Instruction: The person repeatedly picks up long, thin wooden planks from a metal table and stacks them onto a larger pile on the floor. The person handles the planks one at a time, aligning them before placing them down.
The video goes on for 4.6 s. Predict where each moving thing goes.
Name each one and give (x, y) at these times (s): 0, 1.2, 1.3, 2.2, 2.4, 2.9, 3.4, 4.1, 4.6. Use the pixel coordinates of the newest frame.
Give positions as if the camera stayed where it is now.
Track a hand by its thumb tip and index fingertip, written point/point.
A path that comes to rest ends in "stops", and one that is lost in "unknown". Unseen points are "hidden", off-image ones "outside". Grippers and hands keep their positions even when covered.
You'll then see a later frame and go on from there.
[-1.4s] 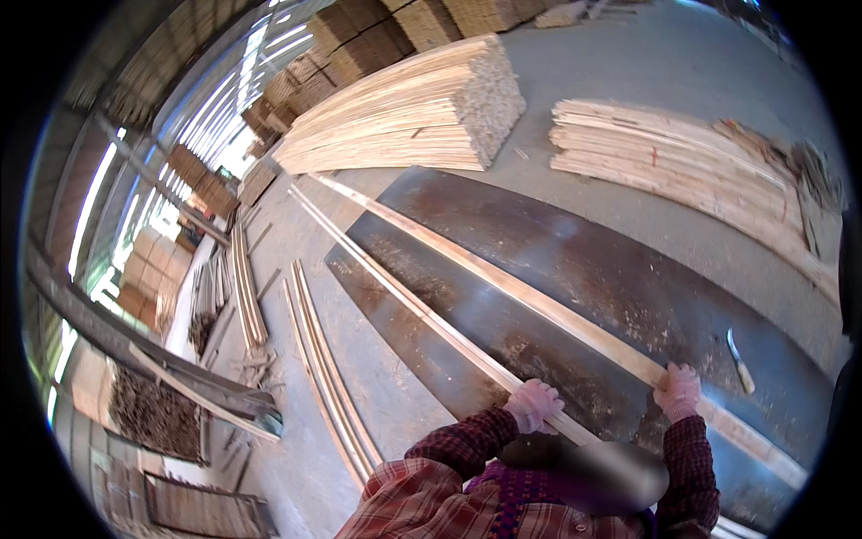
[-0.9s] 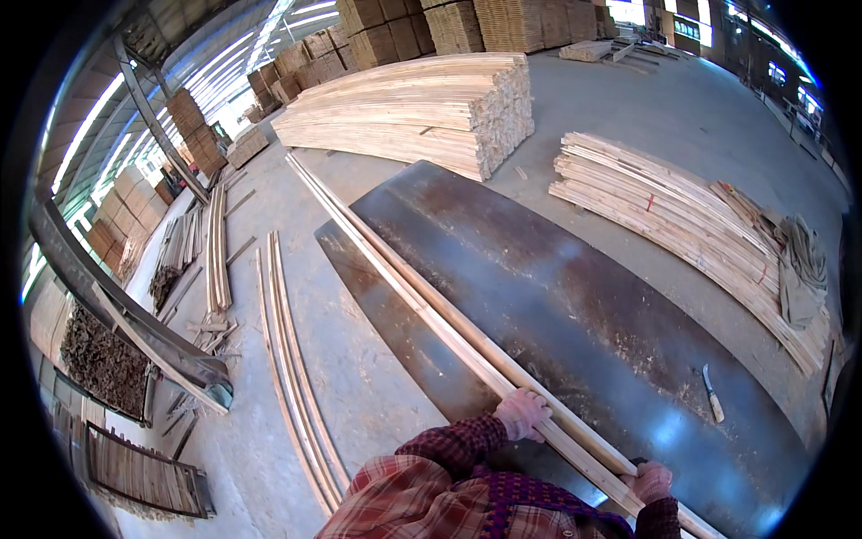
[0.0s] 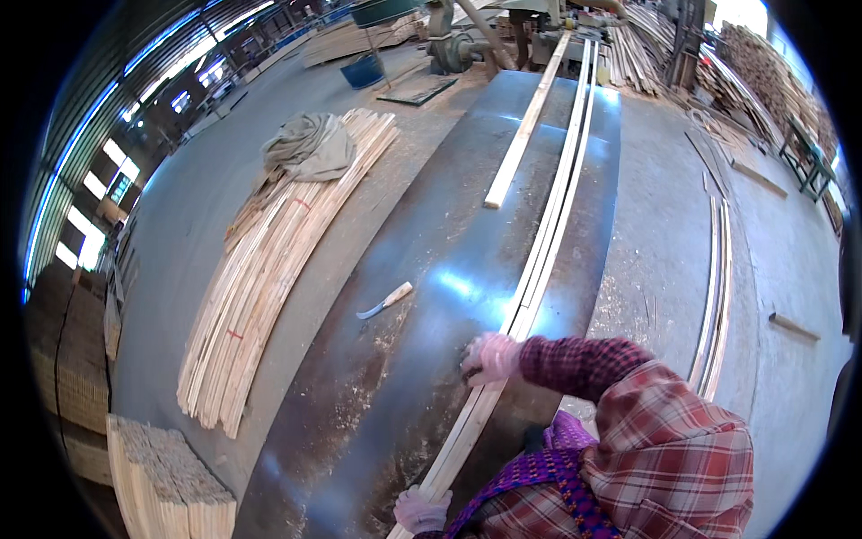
bundle of long wooden planks: (478, 404) (474, 415) (481, 407) (482, 402) (469, 427) (459, 451) (460, 452) (484, 422) (491, 402)
long thin wooden plank: (539, 101) (539, 101) (539, 101) (539, 101) (539, 101) (539, 101) (402, 374) (419, 340) (433, 319)
right hand: (471, 385)/(473, 367) (538, 303)/(526, 291) (575, 289)/(562, 260) (490, 358)/(494, 353) (454, 423)/(450, 408) (486, 444)/(463, 424) (394, 425)/(372, 407) (413, 382)/(396, 365) (454, 300)/(446, 286)

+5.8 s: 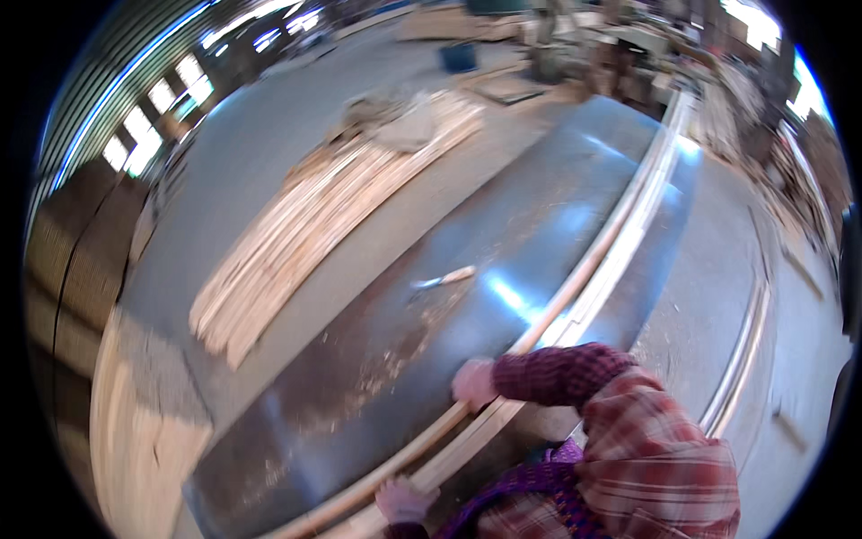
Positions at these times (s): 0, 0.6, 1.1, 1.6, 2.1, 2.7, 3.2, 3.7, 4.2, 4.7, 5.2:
bundle of long wooden planks: (482, 431) (456, 457) (469, 438) (480, 445) (463, 452) (463, 448) (462, 438) (461, 442) (463, 447) stops
long thin wooden plank: (482, 381) (430, 477) hidden hidden hidden hidden hidden hidden hidden hidden hidden
left hand: (436, 491)/(403, 480) (435, 486)/(387, 457) (443, 493)/(408, 475) (447, 495)/(415, 480) (445, 494)/(411, 476) (443, 491)/(412, 475) (459, 474)/(424, 453) (457, 473)/(427, 451) (463, 477)/(424, 449) (467, 476)/(437, 457) (466, 479)/(431, 455)
right hand: (478, 404)/(475, 396) (531, 349)/(530, 336) (523, 337)/(541, 335) (524, 344)/(539, 343) (497, 390)/(504, 383) (492, 395)/(499, 391) (494, 387)/(497, 377) (493, 421)/(485, 403) (503, 445)/(474, 414) (499, 447)/(474, 417) (496, 447)/(468, 421)

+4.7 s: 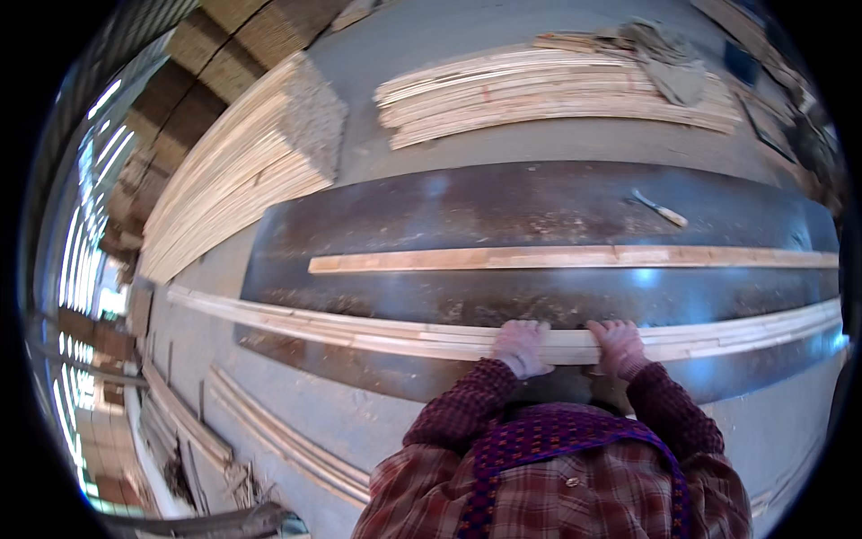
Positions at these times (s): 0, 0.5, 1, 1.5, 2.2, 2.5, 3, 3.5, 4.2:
bundle of long wooden planks: (568, 346) (566, 346) (564, 347) (557, 345) (589, 342) (592, 347) (610, 350) (593, 351) (610, 341)
long thin wooden plank: (646, 256) (646, 256) (646, 256) (646, 256) (646, 256) (646, 256) (645, 260) (593, 309) hidden
left hand: (549, 369)/(541, 333) (543, 371)/(536, 328) (535, 369)/(527, 329) (534, 368)/(526, 327) (569, 358)/(563, 326) (542, 370)/(532, 334) (534, 343)/(530, 340) (544, 351)/(533, 338) (534, 362)/(536, 308)
right hand: (588, 370)/(594, 328) (588, 367)/(589, 327) (584, 368)/(583, 329) (584, 367)/(581, 324) (605, 368)/(610, 327) (620, 318)/(627, 298) (641, 265)/(639, 254) (585, 321)/(587, 314) (630, 319)/(635, 326)

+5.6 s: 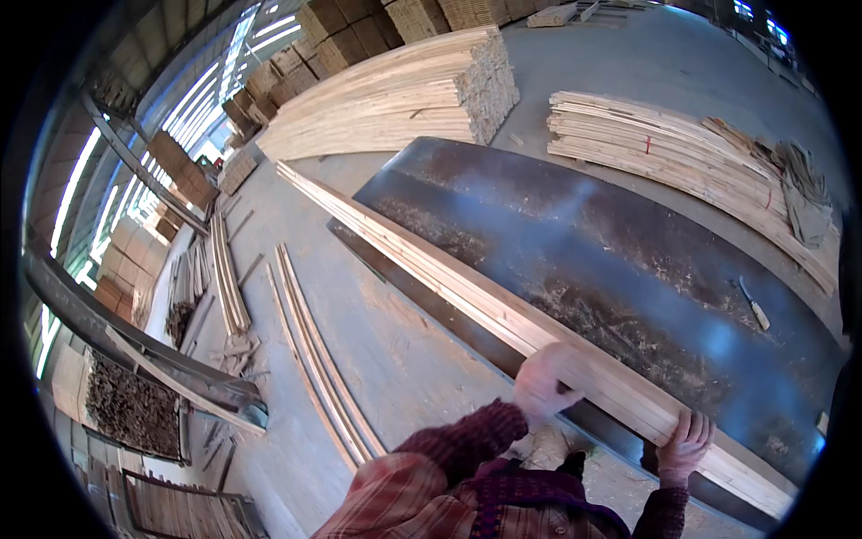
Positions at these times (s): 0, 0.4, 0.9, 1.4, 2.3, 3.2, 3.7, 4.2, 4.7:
bundle of long wooden planks: (613, 387) (600, 386) (566, 386) (442, 361) (304, 266) (276, 183) (280, 152) (291, 126) (296, 115)
left hand: (581, 388)/(584, 352) (532, 325)/(539, 336) (513, 345)/(532, 348) (389, 318)/(417, 317) (281, 242)/(300, 244) (263, 176)/(275, 179) (268, 150)/(278, 153) (278, 126)/(287, 127) (285, 115)/(292, 115)
right hand: (676, 432)/(691, 408) (672, 433)/(684, 416) (688, 432)/(686, 434) (585, 457)/(594, 443) (330, 303)/(357, 303) (285, 183)/(301, 186) (288, 147)/(300, 150) (301, 121)/(310, 122) (306, 110)/(314, 111)

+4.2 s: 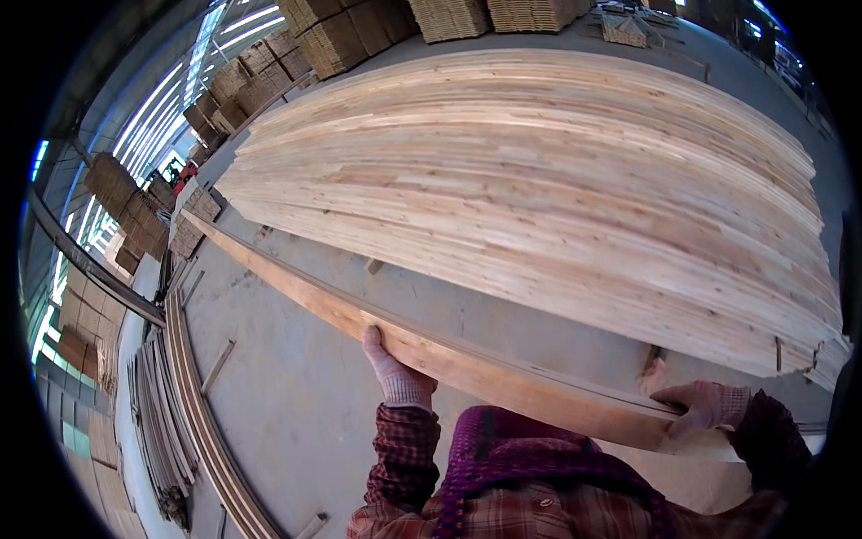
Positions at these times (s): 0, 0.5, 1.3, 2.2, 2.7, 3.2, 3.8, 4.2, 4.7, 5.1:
bundle of long wooden planks: (512, 388) (398, 212) (372, 136) (347, 118) (366, 131) (383, 130) (444, 140) (444, 137) (631, 146) (631, 146)
left hand: (363, 330)/(397, 314) (322, 189)/(345, 189) (329, 124)/(343, 131) (316, 118)/(329, 121) (333, 129)/(344, 132) (333, 126)/(344, 136) (340, 124)/(347, 138) (346, 123)/(347, 133) (361, 132)/(364, 147) (419, 140)/(420, 155)
right hand: (665, 440)/(655, 400) (523, 242)/(529, 233) (433, 138)/(447, 145) (382, 107)/(392, 115) (402, 128)/(413, 132) (425, 138)/(425, 139) (441, 144)/(441, 147) (440, 146)/(440, 147) (408, 157)/(407, 162) (452, 257)/(455, 261)

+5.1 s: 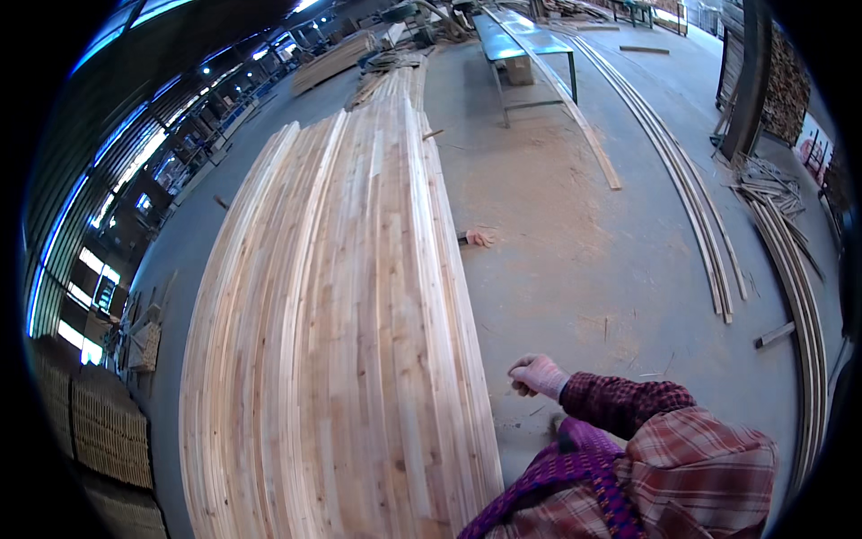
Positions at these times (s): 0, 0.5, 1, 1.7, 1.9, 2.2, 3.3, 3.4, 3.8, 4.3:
bundle of long wooden planks: (296, 290) (296, 290) (296, 290) (321, 255) (316, 256) (318, 188) stops
long thin wooden plank: hidden hidden hidden hidden hidden hidden (536, 37) (536, 37) (536, 37) (569, 56)
left hand: (332, 527)/(352, 529) (312, 396)/(325, 408) (311, 343)/(327, 352) (319, 341)/(324, 339) (318, 353)/(321, 352) (316, 362)/(319, 361) (469, 259)/(471, 261) (502, 264)/(503, 268) (562, 220)/(565, 227) (577, 142)/(569, 145)
right hand: (512, 372)/(510, 374) (572, 307)/(570, 310) (496, 216)/(496, 220) (338, 205)/(340, 207) (341, 217)/(342, 220) (343, 215)/(344, 219) (666, 321)/(662, 328) (679, 328)/(675, 333) (711, 278)/(707, 282) (739, 316)/(736, 317)

